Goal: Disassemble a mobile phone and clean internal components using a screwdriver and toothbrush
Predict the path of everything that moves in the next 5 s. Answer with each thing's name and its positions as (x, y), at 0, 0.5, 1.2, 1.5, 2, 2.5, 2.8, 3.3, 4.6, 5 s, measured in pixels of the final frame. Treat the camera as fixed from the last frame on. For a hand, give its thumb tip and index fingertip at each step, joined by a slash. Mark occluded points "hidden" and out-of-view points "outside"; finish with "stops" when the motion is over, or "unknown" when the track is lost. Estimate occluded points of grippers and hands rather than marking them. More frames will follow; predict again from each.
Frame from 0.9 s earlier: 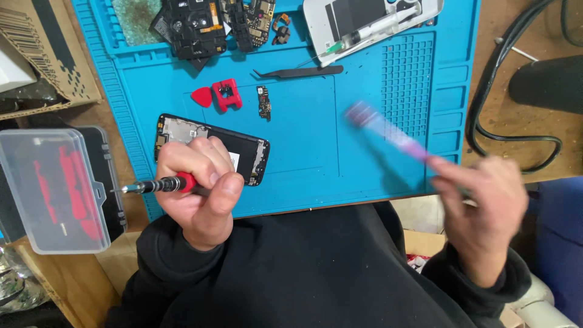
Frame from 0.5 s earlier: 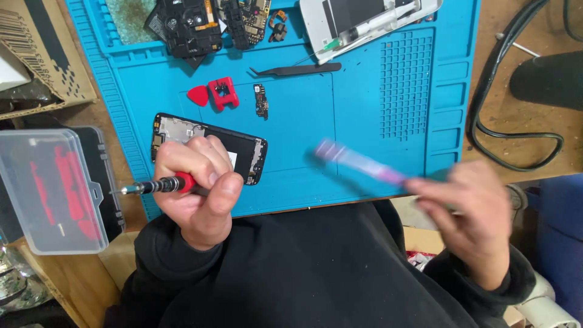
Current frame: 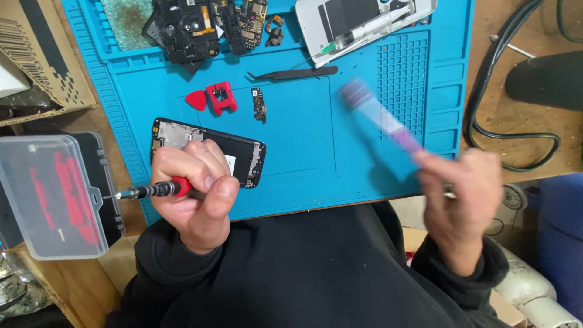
purple and white toothbrush: (406, 141) (350, 172) (361, 141) (426, 136) (385, 191) (389, 212) (443, 177) (437, 162) (371, 171) (416, 125)
right hand: (410, 174)/(408, 170) (390, 182)/(382, 174) (379, 161)/(370, 156) (423, 163)/(416, 165) (420, 207)/(405, 191) (425, 224)/(407, 206) (463, 205)/(455, 190) (456, 194)/(446, 179) (401, 184)/(396, 167) (425, 159)/(419, 145)

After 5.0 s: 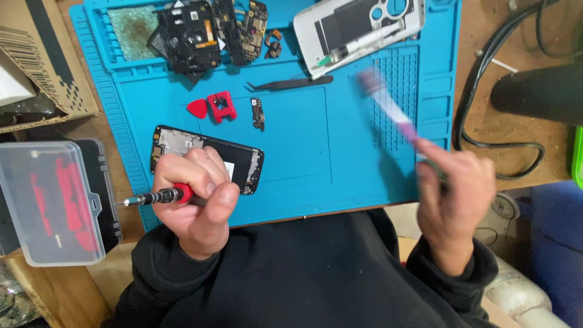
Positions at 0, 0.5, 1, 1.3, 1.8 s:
purple and white toothbrush: (408, 132) (389, 139) (421, 120) (385, 141) (373, 170)
red and black precision screwdriver: (170, 194) (173, 192) (178, 180) (191, 183) (259, 212)
left hand: (233, 183)/(207, 191) (227, 185)/(207, 190) (178, 191)/(204, 174) (188, 196)/(226, 175) (256, 244)/(282, 209)
right hand: (418, 165)/(411, 151) (406, 165)/(405, 153) (427, 162)/(419, 156) (393, 214)/(394, 183) (282, 232)/(305, 204)

